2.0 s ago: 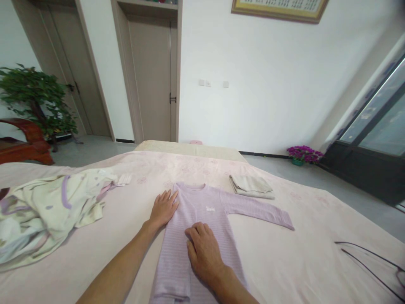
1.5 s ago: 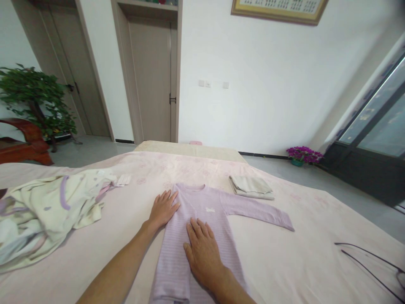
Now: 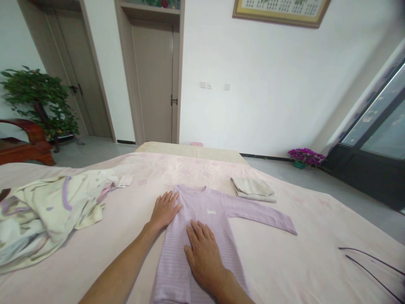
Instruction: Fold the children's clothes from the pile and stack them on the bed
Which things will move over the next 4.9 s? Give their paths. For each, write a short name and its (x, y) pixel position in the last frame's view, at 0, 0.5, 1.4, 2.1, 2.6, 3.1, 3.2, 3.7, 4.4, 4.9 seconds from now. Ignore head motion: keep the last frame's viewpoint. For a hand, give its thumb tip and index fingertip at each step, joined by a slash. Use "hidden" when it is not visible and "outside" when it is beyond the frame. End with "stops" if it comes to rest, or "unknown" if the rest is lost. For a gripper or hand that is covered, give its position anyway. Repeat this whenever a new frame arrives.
lilac long-sleeved child's shirt: (200, 238) (200, 238) (200, 238) (200, 238) (200, 238) (200, 238) (200, 238) (197, 241) (203, 248) (199, 249)
left hand: (180, 205)/(178, 194) (180, 204)/(178, 194) (180, 204)/(178, 194) (180, 197)/(179, 187) (183, 205)/(183, 195) (190, 217)/(187, 203) (189, 221)/(187, 206) (190, 247)/(191, 228) (209, 227)/(212, 218) (197, 212)/(194, 209)
right hand: (187, 247)/(186, 228) (187, 246)/(186, 227) (187, 246)/(186, 228) (187, 247)/(187, 227) (187, 247)/(187, 227) (189, 249)/(187, 231) (200, 241)/(196, 231) (285, 224)/(290, 223) (231, 213)/(229, 200) (243, 266)/(242, 242)

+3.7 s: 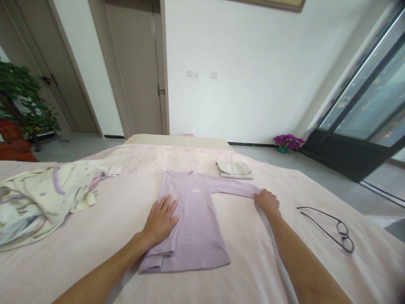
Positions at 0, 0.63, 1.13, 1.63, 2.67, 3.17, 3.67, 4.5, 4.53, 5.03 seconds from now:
lilac long-sleeved child's shirt: (186, 215) (187, 215) (185, 216) (179, 217) (177, 213) (179, 213) (177, 214) (178, 226) stops
left hand: (176, 216)/(178, 202) (190, 196)/(194, 190) (182, 188)/(179, 187) (174, 170)/(170, 170) (185, 218)/(195, 206) (182, 233)/(192, 231) (179, 248)/(193, 239) (180, 269)/(187, 257) (180, 269)/(186, 256) (163, 225)/(166, 214)
right hand: (257, 193)/(262, 192) (209, 185)/(209, 177) (219, 224)/(220, 208) (202, 233)/(199, 213) (199, 176)/(196, 181) (193, 177)/(193, 172) (204, 193)/(203, 187) (207, 249)/(204, 247) (207, 251)/(204, 249) (208, 228)/(206, 223)

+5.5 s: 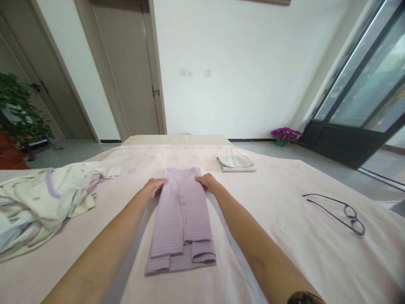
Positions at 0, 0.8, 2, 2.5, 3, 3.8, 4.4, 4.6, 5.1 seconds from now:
lilac long-sleeved child's shirt: (182, 215) (181, 183) (180, 192) stops
left hand: (172, 180)/(168, 182) (177, 201)/(182, 198) (196, 214)/(195, 217) (199, 225)/(200, 222) (202, 233)/(201, 221) (189, 217)/(191, 211) (188, 218)/(190, 219) (186, 218)/(190, 219) (185, 219)/(189, 218)
right hand: (194, 178)/(197, 177) (204, 190)/(202, 185) (206, 216)/(204, 215) (206, 218)/(205, 216) (207, 219)/(206, 220) (204, 218)/(202, 213) (206, 218)/(203, 217) (204, 217)/(202, 216) (205, 222)/(203, 222)

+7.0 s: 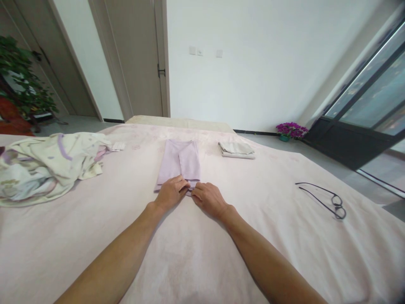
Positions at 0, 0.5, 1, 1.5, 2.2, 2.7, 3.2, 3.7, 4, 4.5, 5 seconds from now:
left hand: (187, 188)/(190, 188) (187, 191)/(190, 191) (188, 191)/(190, 190) (189, 192)/(190, 192) (165, 171)/(169, 172) (161, 172)/(165, 174) (188, 189)/(191, 187) (188, 190)/(188, 191) (187, 191)/(188, 192) (187, 185)/(190, 179) (173, 175)/(176, 173)
right hand: (194, 195)/(196, 199) (203, 191)/(200, 188) (203, 192)/(199, 190) (204, 194)/(199, 191) (208, 188)/(201, 183) (199, 192)/(192, 187) (200, 190)/(196, 188) (199, 191)/(197, 193) (198, 192)/(197, 193) (199, 188)/(196, 177) (202, 186)/(198, 177)

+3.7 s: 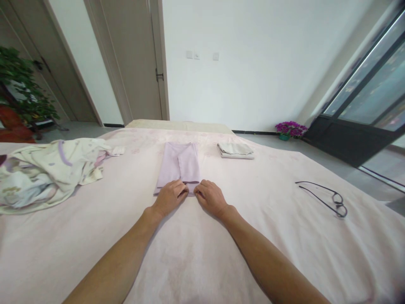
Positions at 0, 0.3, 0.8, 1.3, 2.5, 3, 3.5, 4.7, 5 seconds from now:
lilac long-sleeved child's shirt: (179, 168) (179, 168) (179, 168) (180, 168) (179, 175) (177, 178) (177, 178) (175, 177) (174, 178)
left hand: (187, 192)/(187, 194) (186, 193)/(187, 194) (186, 187)/(189, 181) (172, 178)/(175, 176) (163, 188)/(163, 180) (150, 196)/(160, 190) (156, 193)/(165, 189) (157, 176)/(154, 175) (154, 177)/(153, 171)
right hand: (198, 193)/(196, 195) (197, 194)/(196, 195) (198, 190)/(195, 179) (201, 188)/(197, 179) (203, 196)/(194, 193) (203, 197)/(193, 189) (203, 196)/(191, 187) (195, 172)/(196, 165) (194, 173)/(192, 170)

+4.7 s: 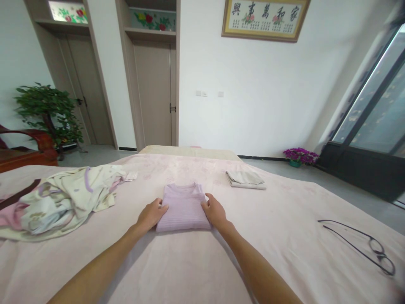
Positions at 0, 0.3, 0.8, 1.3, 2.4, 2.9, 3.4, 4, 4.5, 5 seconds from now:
lilac long-sleeved child's shirt: (184, 208) (183, 209) (183, 208) (184, 208) (182, 202) (179, 200) (180, 200) (183, 194) (184, 224) (182, 224)
left hand: (167, 206)/(164, 205) (164, 207)/(163, 200) (161, 204)/(161, 198) (160, 216)/(166, 202) (161, 203)/(161, 209) (164, 203)/(158, 197) (163, 199)/(159, 194) (170, 198)/(167, 186) (159, 220)/(168, 220) (165, 232)/(172, 214)
right hand: (205, 203)/(205, 195) (204, 204)/(202, 201) (205, 204)/(203, 200) (211, 210)/(202, 201) (205, 199)/(202, 201) (197, 195)/(199, 198) (198, 197)/(202, 199) (206, 198)/(205, 186) (218, 220)/(207, 217) (200, 222)/(194, 216)

